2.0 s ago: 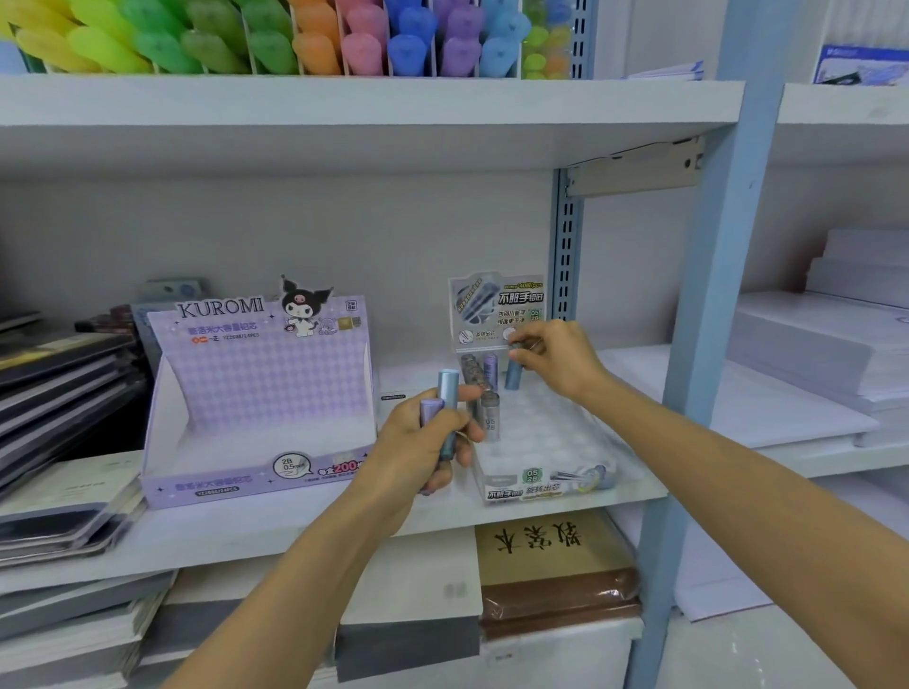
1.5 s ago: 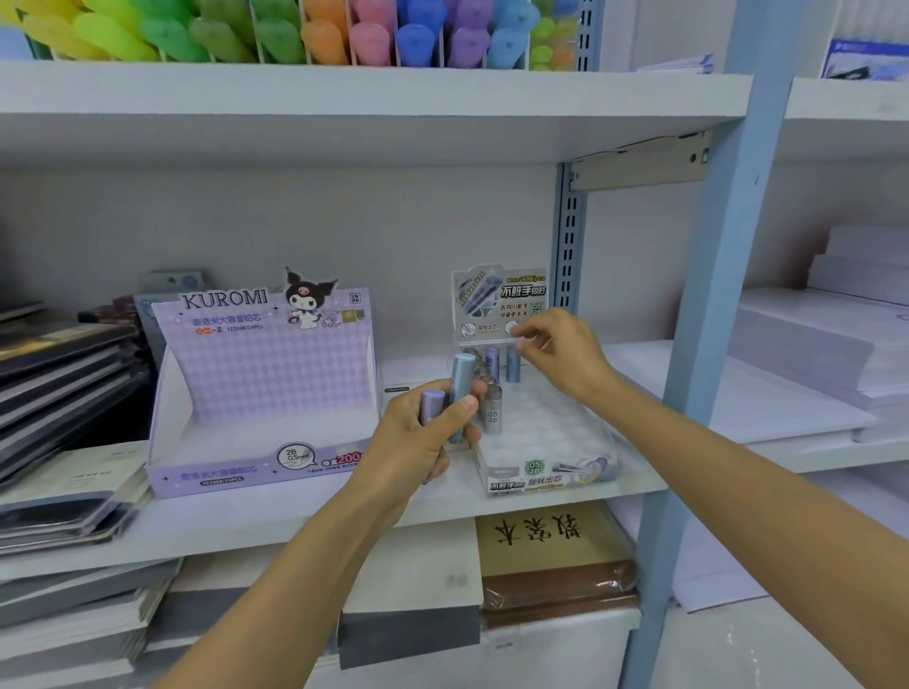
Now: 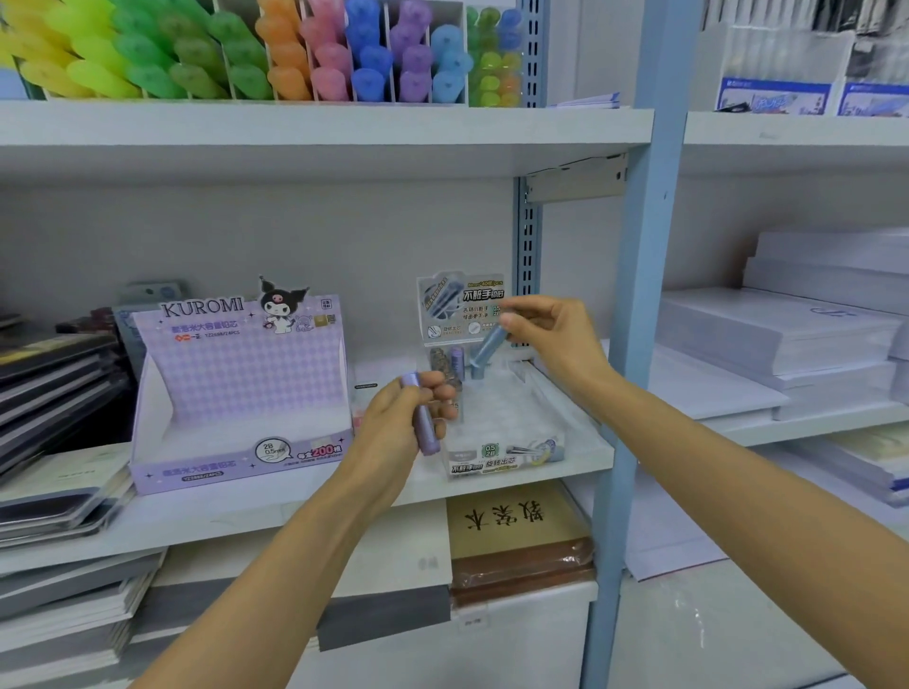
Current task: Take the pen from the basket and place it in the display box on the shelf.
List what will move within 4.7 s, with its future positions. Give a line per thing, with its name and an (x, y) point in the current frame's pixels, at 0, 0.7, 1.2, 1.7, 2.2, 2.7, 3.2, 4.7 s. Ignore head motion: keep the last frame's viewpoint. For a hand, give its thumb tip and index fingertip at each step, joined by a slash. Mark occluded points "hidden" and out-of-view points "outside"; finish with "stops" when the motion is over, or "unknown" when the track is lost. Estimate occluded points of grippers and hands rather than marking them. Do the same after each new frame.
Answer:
blue pen tube: (490, 345) (482, 365) stops
purple pen tube: (420, 415) (420, 399) (433, 392) (434, 373) (469, 393) (461, 364) (461, 368) hidden
left hand: (430, 390)/(445, 380) (436, 386)/(442, 399) (447, 400)/(454, 386) (425, 377)/(431, 368) (456, 402)/(454, 389) (462, 463)/(467, 436) (462, 464)/(465, 437) outside
right hand: (503, 320)/(501, 305) (480, 350)/(476, 338) (465, 327)/(454, 323) (458, 404)/(468, 381) (463, 374)/(452, 354) (467, 352)/(464, 334) (459, 359)/(460, 349) outside

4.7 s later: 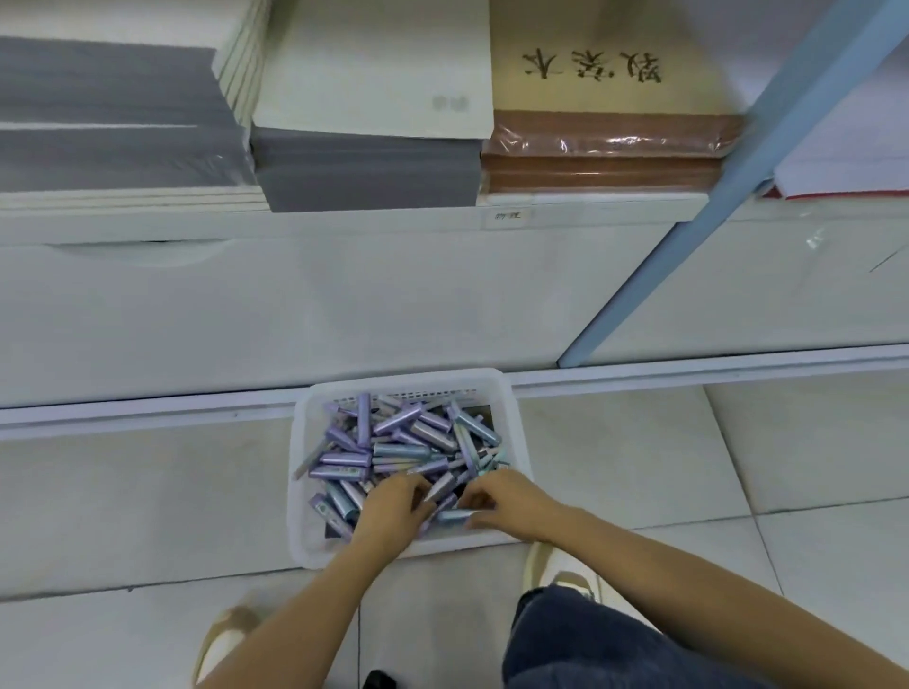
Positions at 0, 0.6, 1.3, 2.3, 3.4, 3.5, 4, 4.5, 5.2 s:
blue pen tube: hidden (366, 450) (365, 463) (354, 459) (305, 32) outside hidden hidden hidden
purple pen tube: hidden hidden (398, 457) (371, 463) (382, 67) outside hidden hidden hidden
purple pen tube: hidden hidden hidden (442, 411) outside outside hidden outside outside
silver pen tube: hidden hidden hidden hidden (430, 46) outside hidden hidden hidden
left hand: (433, 494)/(426, 494) (388, 455)/(395, 465) (390, 455)/(401, 457) (392, 459)/(391, 460) (485, 9)/outside outside unknown
right hand: (464, 520)/(462, 502) (419, 477)/(417, 466) (393, 459)/(393, 441) (423, 418)/(436, 417) outside unknown

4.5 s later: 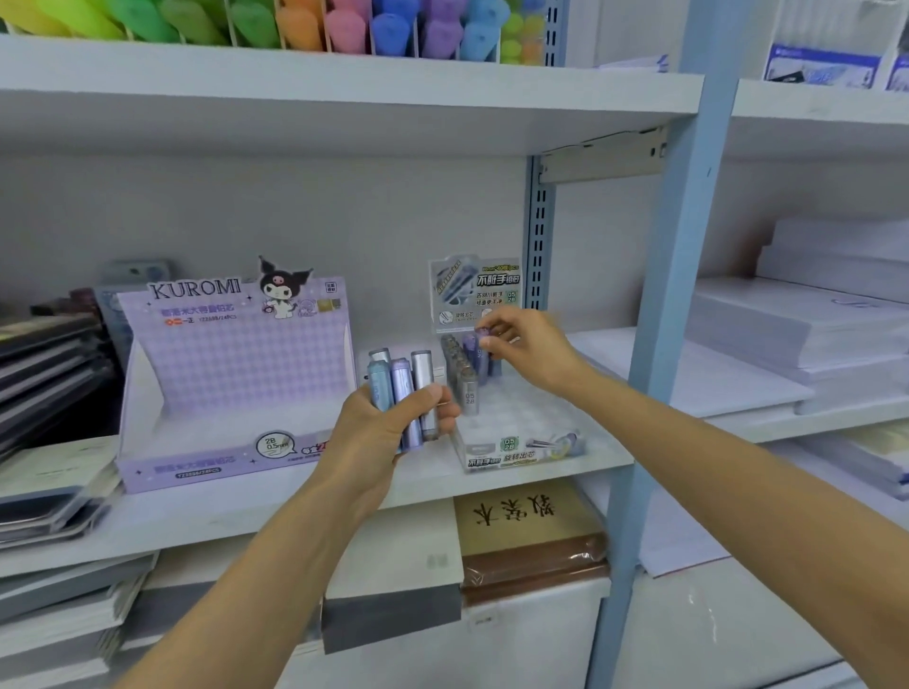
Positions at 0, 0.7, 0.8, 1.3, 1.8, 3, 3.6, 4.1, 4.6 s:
blue pen tube: (382, 392) (391, 396) (391, 397) (397, 398) (408, 399) (397, 428) (400, 425) (422, 432) (359, 411)
purple pen tube: (406, 401) (415, 407) (416, 408) (421, 410) (433, 413) (418, 434) (421, 442) (446, 446) (385, 414)
silver pen tube: (425, 393) (435, 399) (435, 400) (441, 403) (467, 380) (479, 392) (479, 408) hidden hidden
silver pen tube: (382, 364) (392, 366) (393, 367) (398, 370) (409, 367) (396, 390) (405, 393) (454, 399) (435, 400)
left hand: (440, 385)/(439, 385) (446, 393)/(447, 393) (446, 395)/(447, 393) (452, 396)/(450, 395) (466, 394)/(459, 384) (447, 415)/(442, 417) (450, 431)/(446, 419) (467, 452)/(468, 421) (428, 390)/(425, 380)
right hand: (482, 340)/(478, 332) (484, 338)/(488, 335) (480, 342)/(484, 338) (488, 340)/(483, 338) (473, 350)/(462, 341) (489, 358)/(481, 347) (475, 394)/(471, 381) (467, 375)/(450, 369) (465, 432)/(464, 409)

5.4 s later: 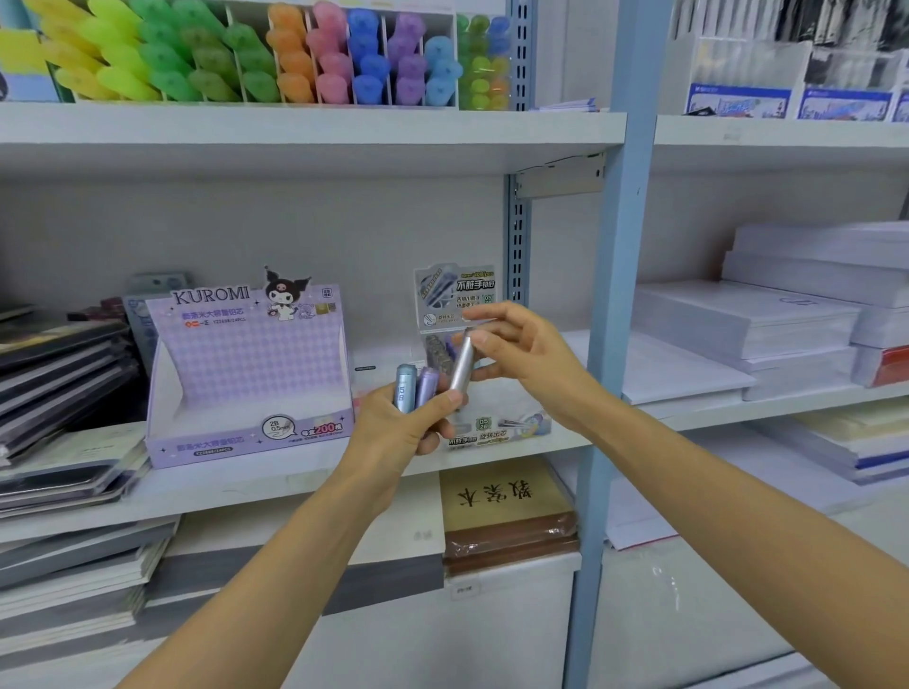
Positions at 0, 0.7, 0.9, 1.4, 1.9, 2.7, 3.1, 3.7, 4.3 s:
blue pen tube: (405, 393) (389, 402) (395, 404) (415, 406) (413, 408) (420, 376) (428, 372) (508, 364) (481, 354)
purple pen tube: (426, 395) (407, 405) (413, 404) (440, 400) (493, 336) (465, 357) stops
silver pen tube: (460, 371) (465, 395) (462, 400) (462, 400) (462, 400) (462, 400) (462, 400) hidden hidden
left hand: (460, 391)/(453, 388) (424, 387)/(433, 372) (431, 395)/(434, 387) (456, 399)/(455, 394) (428, 380)/(448, 383) (430, 366)/(446, 364) (438, 375)/(453, 366) (477, 441)/(478, 401) (444, 450)/(459, 419)
right hand: (472, 338)/(461, 322) (456, 371)/(461, 363) (449, 379)/(459, 366) (452, 372)/(439, 361) (517, 318)/(510, 299) (456, 347)/(463, 337) (463, 315)/(455, 315) (514, 348)/(512, 341) (484, 339)/(479, 330)

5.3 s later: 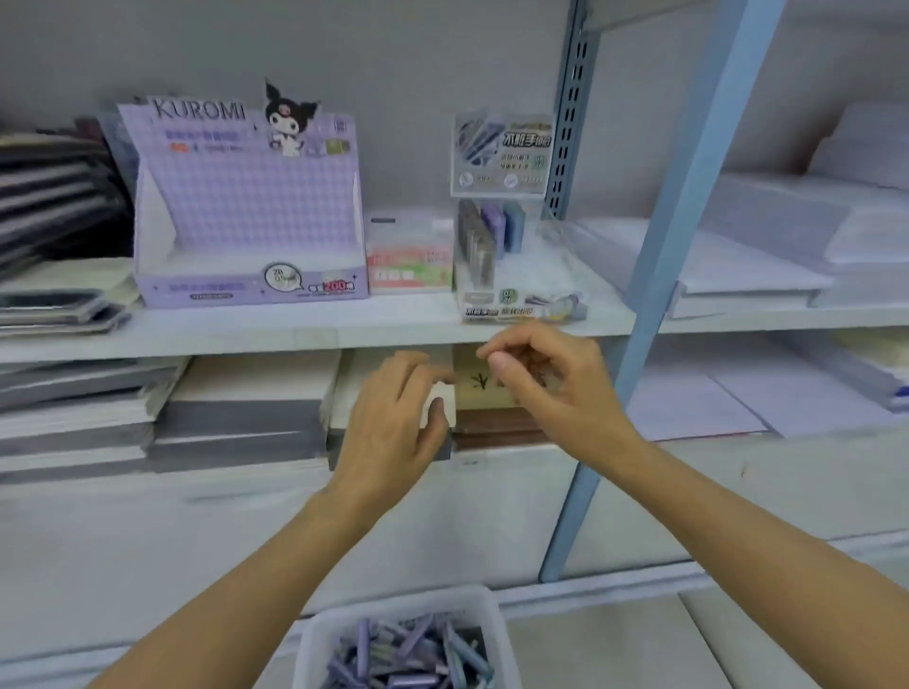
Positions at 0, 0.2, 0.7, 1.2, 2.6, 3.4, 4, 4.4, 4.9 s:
purple pen tube: hidden hidden hidden hidden (413, 609) (454, 435) (532, 285) (531, 210) (505, 229)
blue pen tube: hidden hidden hidden hidden (394, 602) (400, 418) (481, 289) (467, 218) (463, 227)
purple pen tube: hidden hidden hidden hidden (377, 624) (390, 441) (451, 313) (439, 242) (429, 249)
purple pen tube: hidden hidden hidden (368, 686) (363, 629) (374, 443) (435, 312) (418, 239) (410, 247)
left hand: (437, 397)/(448, 376) (421, 572)/(427, 569) outside outside/(381, 687) (402, 618)/(399, 628) (428, 424)/(423, 430) (510, 300)/(496, 299) (482, 227)/(477, 239) (471, 235)/(468, 239)
right hand: (493, 348)/(482, 352) (437, 535)/(433, 538) outside/(419, 687) outside (394, 603)/(397, 611) (455, 434)/(442, 418) (543, 267)/(545, 243) (538, 204)/(543, 175) (504, 230)/(506, 196)

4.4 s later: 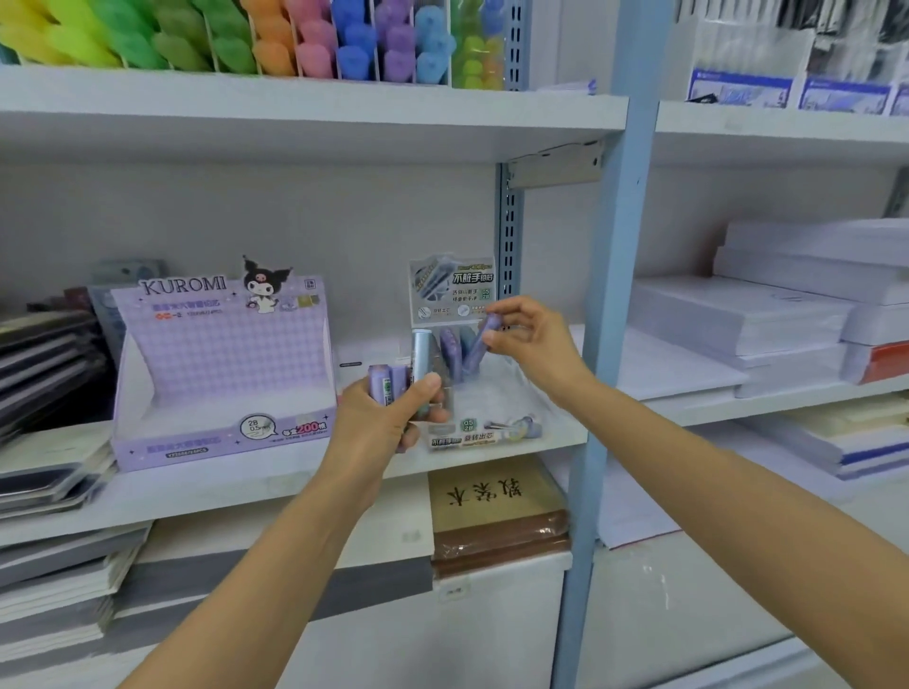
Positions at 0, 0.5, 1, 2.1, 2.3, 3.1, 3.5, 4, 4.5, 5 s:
purple pen tube: (480, 345) (460, 361) (456, 365) (456, 365) (456, 365) (456, 365) (456, 365) hidden hidden hidden
blue pen tube: (422, 369) (420, 371) (431, 376) (456, 374) (493, 354) (479, 355) (476, 359) hidden hidden hidden
purple pen tube: (399, 389) (392, 391) (399, 393) (436, 385) (425, 389) (414, 387) (417, 391) (444, 360) (436, 401) (459, 374)
purple pen tube: (381, 389) (375, 391) (384, 393) (420, 385) (405, 384) (391, 393) (389, 395) (381, 400) (368, 396) (375, 394)
left hand: (436, 374)/(433, 382) (428, 378)/(427, 377) (438, 389)/(428, 381) (484, 385)/(468, 376) (443, 377)/(455, 363) (427, 375)/(432, 372) (429, 381)/(433, 374) (444, 396)/(435, 378) (429, 374)/(423, 369) (409, 374)/(419, 380)
right hand: (486, 338)/(487, 314) (460, 360)/(458, 332) (461, 326)/(451, 321) (458, 371)/(472, 354) (501, 321)/(495, 311) (485, 337)/(477, 323) (476, 332)/(474, 331) (466, 333)/(464, 326) (459, 366)/(443, 381) (468, 333)/(470, 331)

